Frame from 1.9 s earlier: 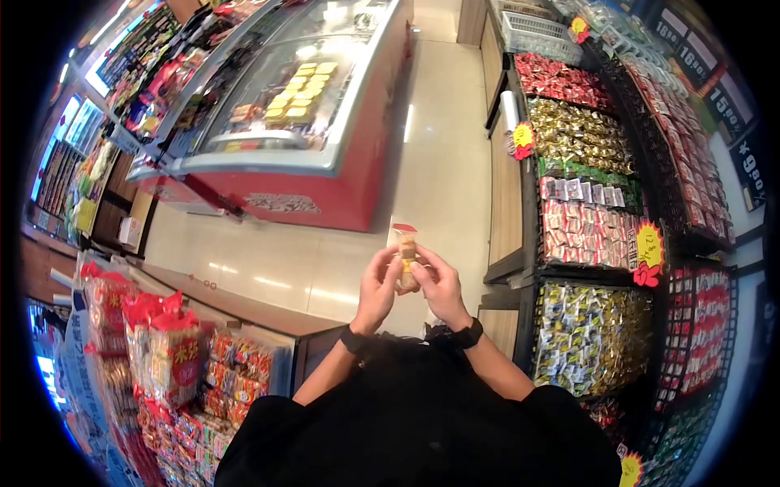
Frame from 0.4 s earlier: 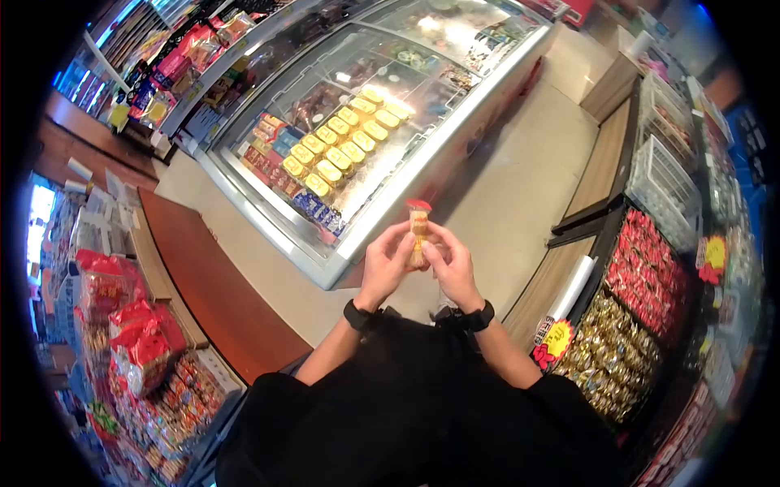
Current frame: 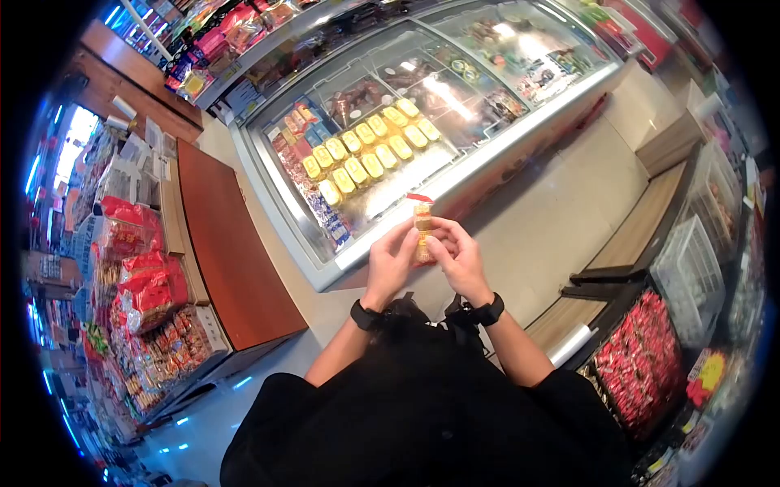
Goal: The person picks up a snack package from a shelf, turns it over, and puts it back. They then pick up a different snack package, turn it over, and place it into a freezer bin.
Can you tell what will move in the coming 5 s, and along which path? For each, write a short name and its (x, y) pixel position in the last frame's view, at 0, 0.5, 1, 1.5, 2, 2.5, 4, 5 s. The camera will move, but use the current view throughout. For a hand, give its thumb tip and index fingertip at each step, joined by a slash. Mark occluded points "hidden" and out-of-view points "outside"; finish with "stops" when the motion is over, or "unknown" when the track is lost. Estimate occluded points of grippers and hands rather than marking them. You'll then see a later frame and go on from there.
yellow snack roll in clear wrapper with red ends: (422, 228) (392, 156) (327, 86) (310, 82) (310, 90) (314, 96) (313, 107) (312, 109)
left hand: (416, 231)/(418, 218) (386, 159)/(385, 152) (318, 88)/(318, 87) (305, 80)/(303, 84) (310, 92)/(307, 96) (311, 95)/(310, 100) (313, 106)/(310, 106) (304, 103)/(302, 105)
right hand: (430, 241)/(428, 220) (394, 160)/(396, 147) (328, 82)/(331, 82) (311, 75)/(315, 77) (309, 81)/(314, 83) (311, 89)/(317, 92) (315, 104)/(319, 105) (321, 81)/(322, 85)

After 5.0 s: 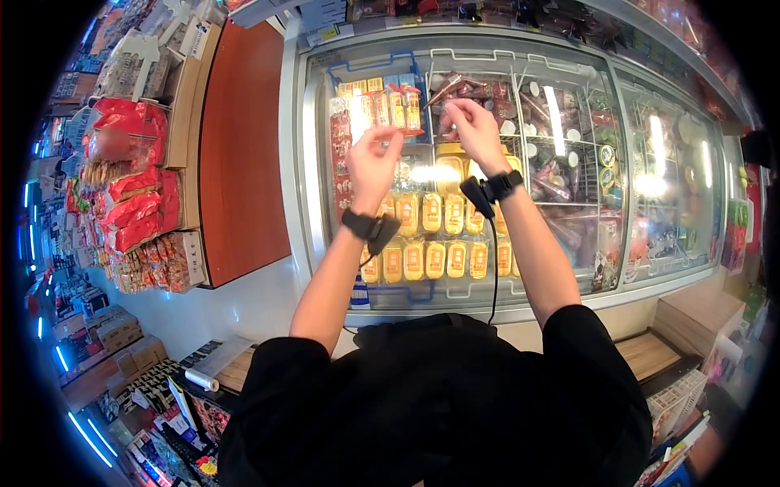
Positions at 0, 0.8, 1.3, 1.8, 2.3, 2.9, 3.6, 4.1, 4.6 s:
left hand: (401, 137)/(395, 131) (393, 298)/(397, 291) (340, 346)/(344, 334) (250, 401)/(255, 394) (225, 409)/(228, 402) (187, 380)/(190, 375) (160, 374)/(163, 369) (155, 370)/(157, 366) (134, 349)/(136, 345)
right hand: (448, 108)/(445, 107) (445, 292)/(441, 282) (385, 360)/(384, 351) (243, 405)/(243, 401) (220, 405)/(223, 402) (181, 383)/(184, 380) (159, 369)/(163, 366) (153, 367)/(156, 365) (105, 378)/(104, 375)

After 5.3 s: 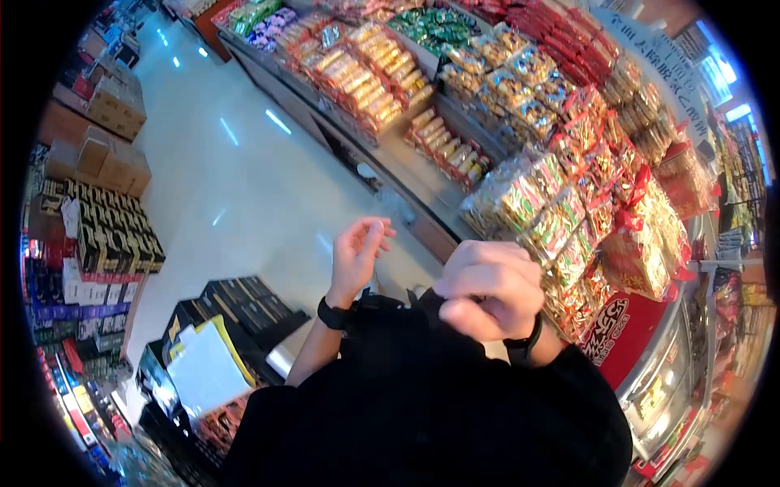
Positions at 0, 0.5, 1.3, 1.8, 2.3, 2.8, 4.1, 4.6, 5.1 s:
left hand: (378, 225)/(388, 223) (360, 169)/(370, 174) (402, 88)/(407, 96) (421, 94)/(424, 103) (427, 99)/(430, 107) (430, 98)/(434, 106) outside outside (447, 129)/(448, 135)
right hand: (436, 309)/(447, 282) (284, 198)/(276, 132) (468, 37)/(470, 19) (446, 121)/(444, 124) (443, 127)/(439, 132) (451, 128)/(445, 133) outside (505, 28)/(493, 26) (465, 154)/(462, 156)

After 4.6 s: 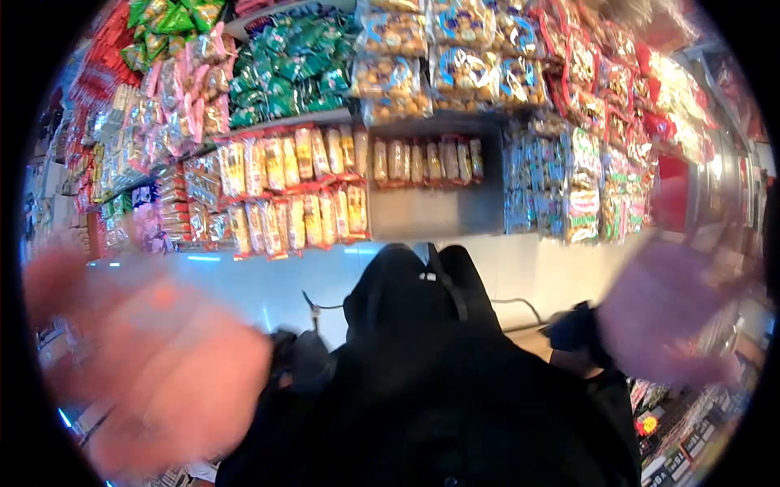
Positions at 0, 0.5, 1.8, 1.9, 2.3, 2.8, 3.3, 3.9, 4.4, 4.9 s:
pale brown snack roll in clear wrapper with red ends: (450, 159) (450, 159) (450, 155) (448, 161) (447, 190) (520, 276) (604, 356) (635, 371) (672, 344) (688, 330)
left hand: (103, 450)/(103, 373) (425, 164)/(428, 165) (447, 163)/(439, 157) (444, 168)/(437, 163) (449, 201)/(440, 188) (513, 288)/(518, 270) (600, 364)/(602, 352) (634, 377)/(635, 369) (675, 348)/(673, 344) (689, 332)/(687, 329)
right hand: (654, 331)/(612, 280) (460, 166)/(457, 167) (458, 165)/(461, 155) (457, 168)/(460, 157) (456, 201)/(452, 190) (526, 296)/(524, 272) (607, 377)/(609, 358) (636, 385)/(637, 373) (674, 354)/(673, 345) (690, 339)/(688, 334)

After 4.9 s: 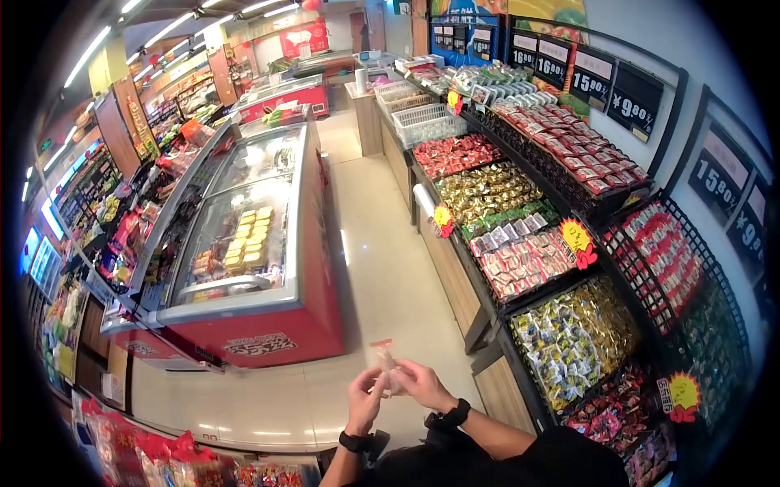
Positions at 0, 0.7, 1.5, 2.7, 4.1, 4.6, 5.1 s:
pale brown snack roll in clear wrapper with red ends: (386, 365) (380, 264) (302, 208) (254, 198) (216, 208) (205, 235) (203, 248)
left hand: (386, 375)/(385, 368) (380, 265)/(381, 266) (299, 207)/(300, 209) (255, 197)/(253, 202) (217, 206)/(213, 212) (205, 236)/(205, 242) (204, 246)/(203, 250)
right hand: (394, 373)/(392, 363) (390, 262)/(386, 262) (305, 203)/(302, 207) (257, 191)/(253, 196) (218, 201)/(218, 206) (203, 227)/(206, 232) (203, 243)/(205, 246)

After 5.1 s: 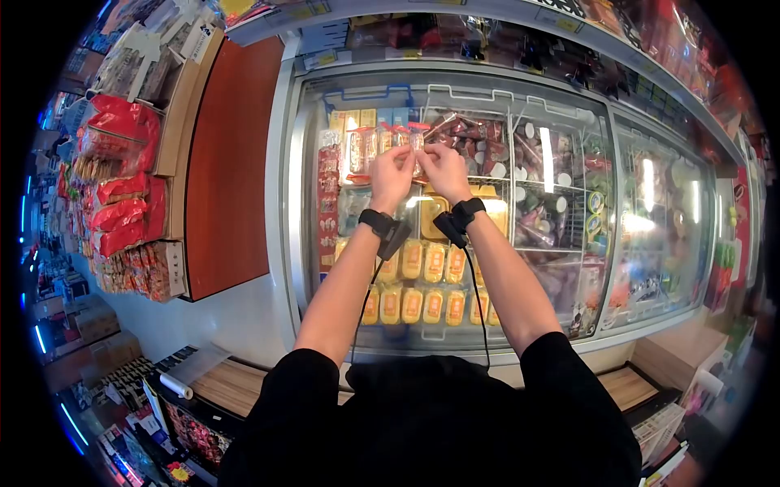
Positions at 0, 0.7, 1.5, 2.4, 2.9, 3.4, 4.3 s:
left hand: (415, 155)/(409, 148) (416, 156)/(415, 155) (415, 157)/(414, 155) (378, 318)/(378, 307) (323, 404)/(324, 391) (249, 441)/(249, 432) (187, 431)/(188, 425)
right hand: (419, 152)/(424, 151) (421, 153)/(425, 153) (421, 152)/(426, 148) (421, 314)/(416, 298) (336, 409)/(332, 400) (255, 441)/(257, 434) (185, 423)/(187, 419)

